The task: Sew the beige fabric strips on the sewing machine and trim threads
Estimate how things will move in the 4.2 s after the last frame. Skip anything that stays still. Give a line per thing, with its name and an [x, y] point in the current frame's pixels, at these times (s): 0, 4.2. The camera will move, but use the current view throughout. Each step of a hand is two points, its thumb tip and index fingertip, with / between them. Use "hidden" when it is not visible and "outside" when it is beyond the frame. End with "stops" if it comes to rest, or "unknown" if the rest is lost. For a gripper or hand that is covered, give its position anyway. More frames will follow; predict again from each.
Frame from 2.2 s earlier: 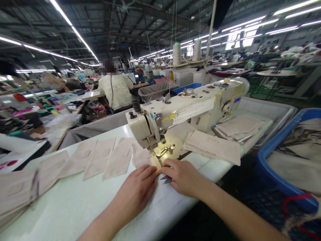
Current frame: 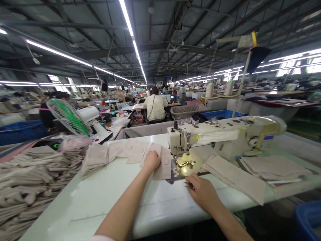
stack of beige fabric strips: [95, 158] [111, 171]
left hand: [161, 156]/[158, 157] [107, 164]/[102, 164]

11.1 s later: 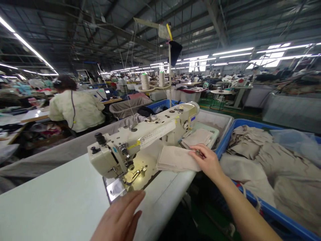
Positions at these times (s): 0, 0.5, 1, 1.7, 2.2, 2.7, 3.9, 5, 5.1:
thread snips: [200, 154] [202, 167] [197, 169] [183, 217] [167, 240] outside outside outside outside
beige fabric strip: [178, 159] [180, 193] [156, 203] outside [129, 240] [126, 230] [125, 229] [121, 217] [120, 215]
right hand: [191, 152]/[189, 149] [186, 169]/[185, 169] [183, 169]/[185, 174] [167, 221]/[171, 226] [164, 239]/outside [161, 238]/outside [156, 236]/outside [152, 240]/[145, 235] [151, 237]/[145, 235]

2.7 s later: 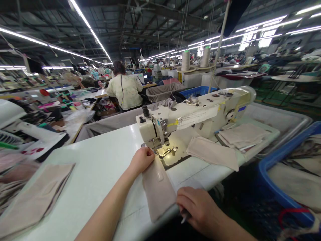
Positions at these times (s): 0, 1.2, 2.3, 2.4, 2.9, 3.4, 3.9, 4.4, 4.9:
thread snips: [185, 216] [182, 217] [183, 216] [182, 214] [177, 195] [200, 157] [201, 156] [210, 149] [273, 153]
beige fabric strip: [159, 187] [158, 187] [155, 176] [155, 175] [153, 168] [150, 160] [147, 154] [144, 147] [141, 144]
beige fabric strip: [213, 153] [213, 153] [213, 153] [213, 153] [213, 153] [214, 150] [214, 149] [207, 147] [238, 139]
left hand: [152, 155]/[151, 159] [153, 154]/[151, 159] [164, 213]/[174, 200] [163, 211]/[173, 198] [162, 197]/[172, 187] [159, 182]/[168, 175] [155, 171]/[163, 166] [153, 163]/[160, 160] [153, 159]/[159, 157]
right hand: [184, 207]/[179, 210] [180, 204]/[177, 207] [178, 205]/[171, 198] [177, 203]/[171, 198] [177, 189]/[173, 188] [198, 157]/[197, 156] [199, 155]/[198, 156] [209, 147]/[207, 147] [256, 141]/[256, 139]

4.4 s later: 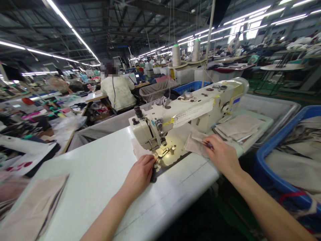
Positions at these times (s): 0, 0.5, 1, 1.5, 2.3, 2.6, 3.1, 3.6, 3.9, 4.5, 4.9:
thread snips: [208, 145] [271, 143] [216, 163] [208, 171] [200, 195] [197, 200] [190, 218] [185, 216] [185, 216] [181, 213] [185, 216]
beige fabric strip: [141, 150] [138, 147] [136, 147] [118, 160] [118, 160] [118, 160] [118, 160] [118, 160] [118, 160] [114, 156] [90, 171]
beige fabric strip: [206, 144] [236, 133] [190, 166] [174, 218] [164, 197] [164, 194] [161, 193] [159, 191] [159, 190] [156, 186] [156, 178]
left hand: [152, 166]/[159, 161] [152, 162]/[158, 158] [149, 162]/[154, 156] [171, 192]/[170, 198] [154, 160]/[153, 164] [156, 159]/[154, 163] [152, 157]/[152, 161] [152, 155]/[149, 161] [151, 155]/[149, 161] [133, 159]/[134, 158] [169, 217]/[179, 203]
right hand: [207, 143]/[205, 143] [254, 133]/[254, 131] [197, 164]/[203, 169] [193, 179]/[185, 180] [186, 201]/[191, 206] [184, 202]/[184, 202] [191, 204]/[182, 207] [186, 208]/[181, 208] [185, 208]/[181, 208] [183, 209]/[178, 205] [187, 210]/[175, 200]

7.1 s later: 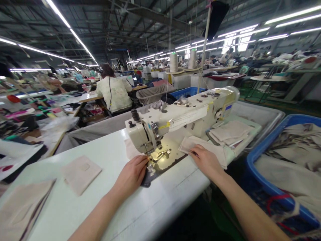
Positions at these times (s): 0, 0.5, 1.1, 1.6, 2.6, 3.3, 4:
thread snips: [194, 153] [251, 151] [217, 180] [222, 170] [182, 220] [176, 216] [178, 223]
beige fabric strip: [133, 150] [119, 156] [117, 161] stops
beige fabric strip: [206, 149] [229, 138] [179, 210] [181, 197] [155, 197] [153, 195] [148, 177]
left hand: [146, 166]/[151, 161] [132, 173]/[139, 165] [173, 203]/[171, 207] [153, 193]/[153, 197] [145, 162]/[147, 166] [145, 159]/[145, 164] [159, 195]/[163, 201]
right hand: [191, 151]/[190, 154] [239, 144]/[241, 141] [201, 188]/[193, 190] [201, 169]/[201, 170] [183, 215]/[177, 216] [177, 217]/[175, 215] [181, 221]/[170, 211]

